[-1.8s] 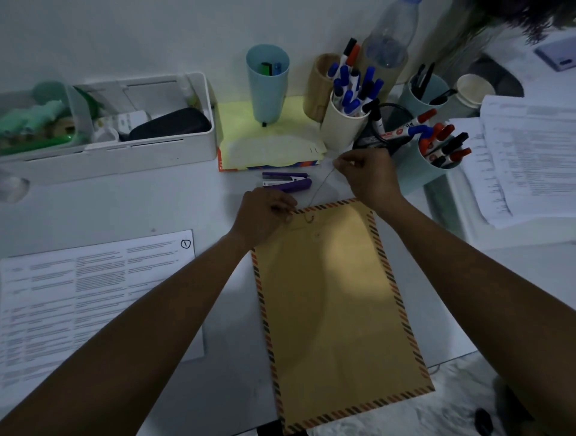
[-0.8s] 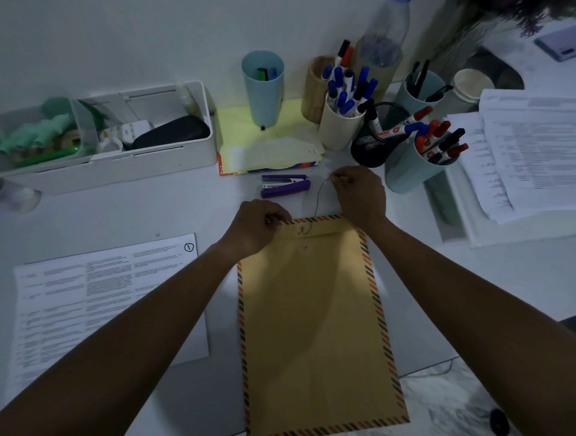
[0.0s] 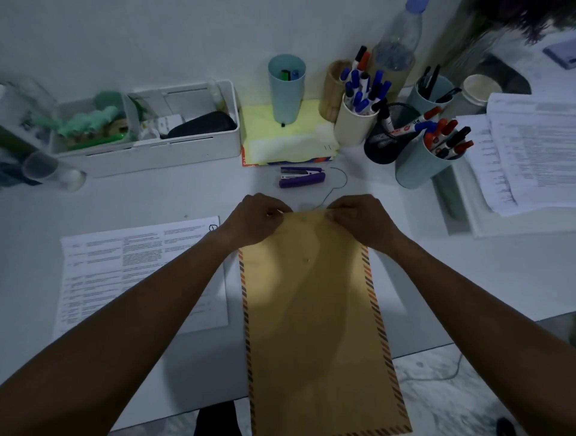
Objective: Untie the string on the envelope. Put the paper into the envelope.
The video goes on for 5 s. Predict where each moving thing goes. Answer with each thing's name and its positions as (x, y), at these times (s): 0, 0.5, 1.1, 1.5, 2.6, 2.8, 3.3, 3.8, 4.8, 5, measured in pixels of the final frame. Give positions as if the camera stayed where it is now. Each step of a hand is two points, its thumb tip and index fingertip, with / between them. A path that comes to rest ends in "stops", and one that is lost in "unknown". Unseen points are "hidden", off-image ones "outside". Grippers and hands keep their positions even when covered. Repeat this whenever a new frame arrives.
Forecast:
brown string-tie envelope with striped border: (317, 328) (274, 310) (232, 309) (19, 364) (72, 368) (79, 362) (84, 359) (87, 350) (107, 299) (111, 296)
white printed paper marked 1: (142, 280) (142, 280) (142, 280) (142, 280) (142, 280) (142, 280) (145, 268) (190, 241) (250, 208) (251, 219)
left hand: (279, 214)/(289, 211) (247, 209)/(243, 210) (166, 161)/(175, 152) outside (145, 298)/(146, 304) (149, 294)/(150, 296) (157, 291)/(157, 287) (167, 288)/(167, 288) (186, 256)/(186, 256) (182, 249)/(183, 251)
right hand: (331, 212)/(327, 211) (308, 203)/(311, 197) (278, 185)/(279, 178) (105, 264)/(131, 238) (186, 284)/(198, 299) (205, 245)/(223, 230) (209, 228)/(216, 223) (250, 226)/(251, 215) (324, 140)/(311, 120) (311, 146)/(292, 136)

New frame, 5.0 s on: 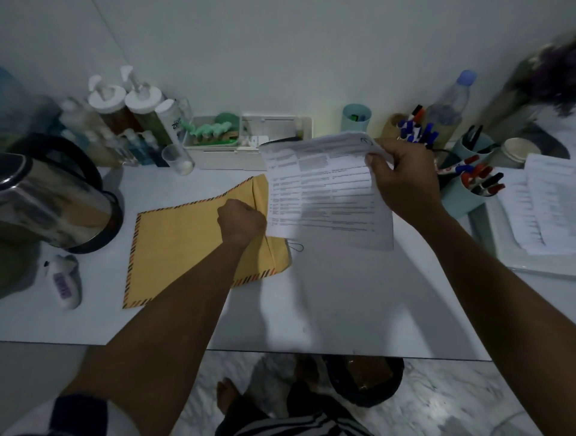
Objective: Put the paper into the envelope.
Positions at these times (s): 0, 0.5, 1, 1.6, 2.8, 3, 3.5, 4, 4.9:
brown string-tie envelope with striped border: (203, 243) (209, 244) (209, 237) (224, 216) (255, 213) (259, 209) (261, 201) (262, 207) (262, 251)
white printed paper marked 1: (326, 189) (321, 204) (313, 201) (302, 202) (310, 180) (310, 181) (300, 180) hidden hidden
left hand: (256, 223)/(256, 225) (261, 211)/(262, 209) (261, 206)/(259, 204) (272, 204)/(271, 202) (289, 174)/(290, 172) (290, 171)/(291, 168) (288, 166)/(289, 163) (293, 168)/(294, 163) (233, 194)/(227, 195)
right hand: (372, 153)/(360, 146) (367, 171)/(357, 164) (355, 164)/(352, 156) (328, 171)/(330, 163) (325, 164)/(326, 169) (330, 162)/(330, 175) (303, 175)/(314, 174) (314, 181)/(310, 169) (291, 170)/(291, 171)

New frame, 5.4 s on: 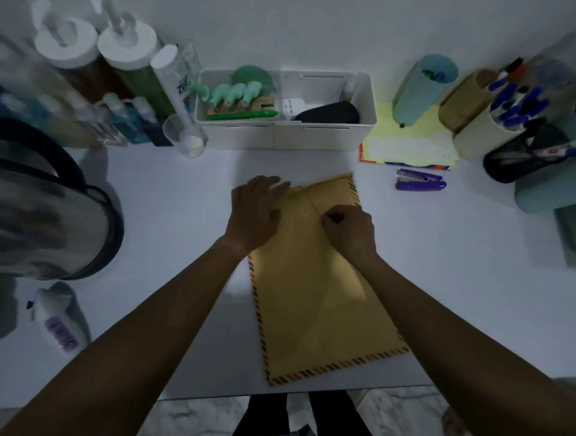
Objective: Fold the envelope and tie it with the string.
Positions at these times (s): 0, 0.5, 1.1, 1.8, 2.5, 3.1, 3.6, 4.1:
brown string-tie envelope with striped border: (320, 279) (315, 283) (315, 283) (314, 283) (312, 281) stops
left hand: (276, 213)/(285, 186) (283, 215)/(291, 200) stops
right hand: (328, 217)/(323, 218) (320, 211)/(323, 206) (329, 212)/(327, 215) (323, 213)/(317, 217) (313, 234)/(309, 226) (304, 228)/(302, 221) (326, 227)/(320, 228) (318, 192)/(315, 192)

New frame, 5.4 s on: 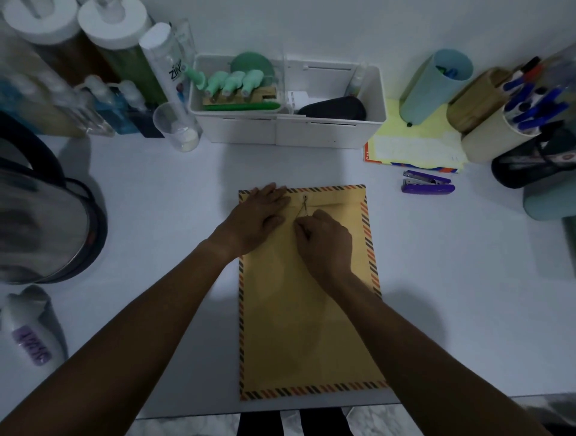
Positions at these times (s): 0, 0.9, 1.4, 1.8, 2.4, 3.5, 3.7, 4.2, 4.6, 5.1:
right hand: (302, 222)/(296, 229) (302, 227)/(299, 225) (336, 226)/(329, 226) (299, 232)/(297, 230) (324, 242)/(320, 235) (301, 187)/(298, 190) (300, 186)/(300, 187) (312, 183)/(311, 186) (292, 186)/(293, 187) (318, 190)/(315, 193)

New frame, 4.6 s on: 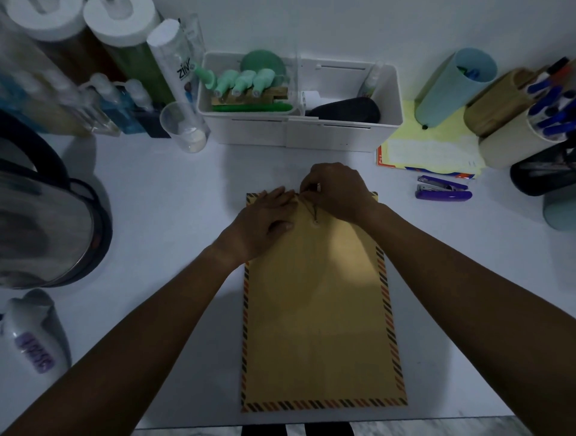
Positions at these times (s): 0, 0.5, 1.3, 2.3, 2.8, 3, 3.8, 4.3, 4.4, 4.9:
brown string-tie envelope with striped border: (319, 298) (318, 299) (317, 299) (318, 299) (321, 291) (321, 290) (319, 289) (363, 329) (373, 329) (355, 285)
left hand: (290, 221)/(294, 203) (289, 221)/(294, 201) (290, 223)/(295, 201) (298, 234)/(295, 199) (305, 237)/(299, 198) (305, 237)/(299, 199) (302, 241)/(277, 210) (318, 211)/(317, 201) (342, 197)/(346, 189) (295, 234)/(289, 225)
right hand: (302, 190)/(303, 191) (329, 195)/(325, 197) (332, 236)/(330, 227) (346, 235)/(359, 213) (350, 237)/(367, 209) (351, 238)/(366, 210) (352, 262)/(365, 231) (325, 266)/(339, 220) (344, 280)/(352, 215) (434, 231)/(419, 219)

